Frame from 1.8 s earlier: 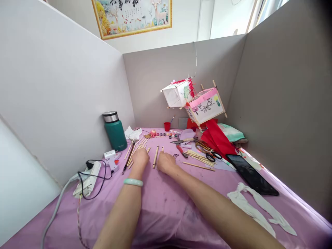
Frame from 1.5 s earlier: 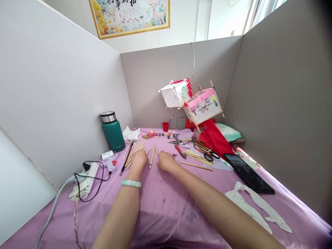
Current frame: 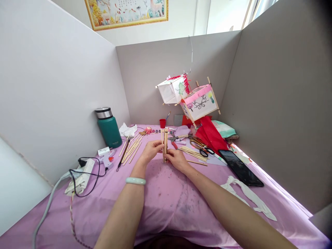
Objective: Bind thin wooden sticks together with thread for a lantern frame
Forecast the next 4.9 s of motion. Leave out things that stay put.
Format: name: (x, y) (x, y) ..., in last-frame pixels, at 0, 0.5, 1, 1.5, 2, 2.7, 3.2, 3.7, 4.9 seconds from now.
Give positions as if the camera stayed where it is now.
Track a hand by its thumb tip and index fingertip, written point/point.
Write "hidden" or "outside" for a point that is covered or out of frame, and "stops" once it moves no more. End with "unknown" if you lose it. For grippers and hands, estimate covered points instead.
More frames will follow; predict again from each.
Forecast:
tied pair of wooden sticks: (166, 147) (166, 146) (165, 146) (164, 146) (163, 147) (164, 158) stops
thin wooden stick: (162, 142) (163, 143) (162, 144) (161, 144) (149, 140) (150, 139) (156, 147) (163, 149) (163, 148)
thin wooden stick: (163, 142) (164, 143) (163, 144) (162, 144) (151, 141) (157, 138) (183, 137) (169, 146) (164, 148)
left hand: (166, 145)/(168, 146) (167, 147)/(167, 146) (165, 141)/(167, 139) (165, 139)/(165, 139) (150, 133)/(150, 133) (149, 133)/(150, 134) (151, 133)/(152, 134) (167, 142)/(169, 140) (166, 140)/(169, 140)
right hand: (165, 155)/(164, 157) (164, 157)/(163, 158) (164, 158)/(162, 159) (164, 157)/(164, 160) (164, 155)/(163, 155) (170, 145)/(170, 147) (192, 130)/(193, 132) (167, 147)/(168, 149) (162, 153)/(160, 156)

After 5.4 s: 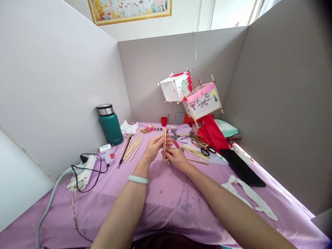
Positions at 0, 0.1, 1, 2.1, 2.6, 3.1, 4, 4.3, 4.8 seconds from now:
thin wooden stick: (164, 146) (164, 146) (164, 146) (164, 146) (164, 145) (163, 145) (166, 140) (162, 153) (163, 149)
thin wooden stick: (165, 146) (165, 146) (165, 146) (165, 146) (165, 145) (164, 145) (178, 133) (177, 133) (165, 144)
left hand: (166, 137)/(169, 136) (166, 137)/(169, 135) (167, 137)/(170, 135) (167, 137)/(169, 135) (166, 137)/(168, 135) (163, 135)/(166, 134) (162, 139)/(162, 140) (164, 137)/(163, 143) (166, 138)/(167, 140)
right hand: (163, 153)/(162, 156) (163, 153)/(161, 156) (163, 152)/(162, 155) (163, 153)/(163, 157) (163, 153)/(163, 156) (163, 153)/(165, 157) (171, 141)/(168, 142) (170, 143)/(170, 146) (162, 153)/(161, 155)

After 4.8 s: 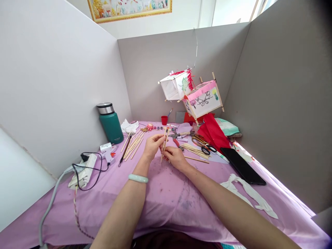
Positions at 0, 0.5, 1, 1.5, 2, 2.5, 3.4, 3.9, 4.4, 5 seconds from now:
thin wooden stick: (163, 148) (165, 145) (164, 145) (164, 146) (165, 144) (164, 145) (164, 137) (163, 138) (161, 137) (166, 138)
small dark thread loop: hidden hidden hidden hidden (173, 146) (173, 145) (174, 134) (170, 137) (170, 140) (173, 135)
right hand: (163, 151)/(162, 154) (163, 153)/(164, 157) (163, 153)/(163, 157) (166, 148)/(165, 154) (177, 141)/(174, 143) (176, 145)/(174, 146) (175, 136)/(174, 134) (172, 138)/(170, 139) (173, 139)/(173, 142) (177, 134)/(174, 132)

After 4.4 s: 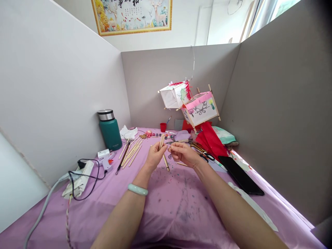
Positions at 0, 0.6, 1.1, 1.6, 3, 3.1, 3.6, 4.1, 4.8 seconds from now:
thin wooden stick: (160, 145) (165, 146) (166, 150) (165, 149) (162, 155) (165, 152) (156, 156) (160, 156) (163, 148)
thin wooden stick: (162, 145) (166, 147) (167, 151) (166, 149) (164, 155) (166, 153) (157, 158) (160, 156) (164, 149)
left hand: (169, 146)/(166, 148) (168, 143)/(171, 148) (172, 148)/(171, 156) (172, 147)/(172, 145) (175, 152)/(174, 156) (173, 148)/(173, 150) (168, 153)/(171, 150) (172, 154)/(174, 146) (169, 147)/(168, 142)
right hand: (171, 147)/(172, 150) (176, 142)/(173, 139) (172, 150)/(169, 148) (174, 149)/(174, 152) (173, 147)/(177, 149) (172, 147)/(176, 150) (172, 149)/(173, 150) (177, 150)/(177, 150) (172, 147)/(173, 146)

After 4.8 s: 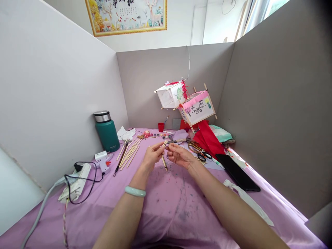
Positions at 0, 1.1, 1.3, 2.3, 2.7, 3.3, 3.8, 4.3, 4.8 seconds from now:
thin wooden stick: (160, 148) (158, 157) (165, 152) (160, 155) stops
thin wooden stick: (161, 149) (158, 157) (166, 152) (161, 155) stops
small dark thread loop: (166, 145) (171, 150) (171, 148) (161, 140) (161, 140) (160, 139) (160, 141) stops
left hand: (167, 146)/(166, 142) (171, 154)/(172, 151) (171, 151)/(172, 145) (161, 138)/(165, 138) (163, 140)/(166, 142) (162, 140)/(165, 136) (160, 141)/(162, 139) (162, 143)/(160, 141) (159, 142)/(161, 141)
right hand: (169, 146)/(170, 145) (172, 149)/(174, 150) (171, 148)/(172, 149) (158, 162)/(159, 166) stops

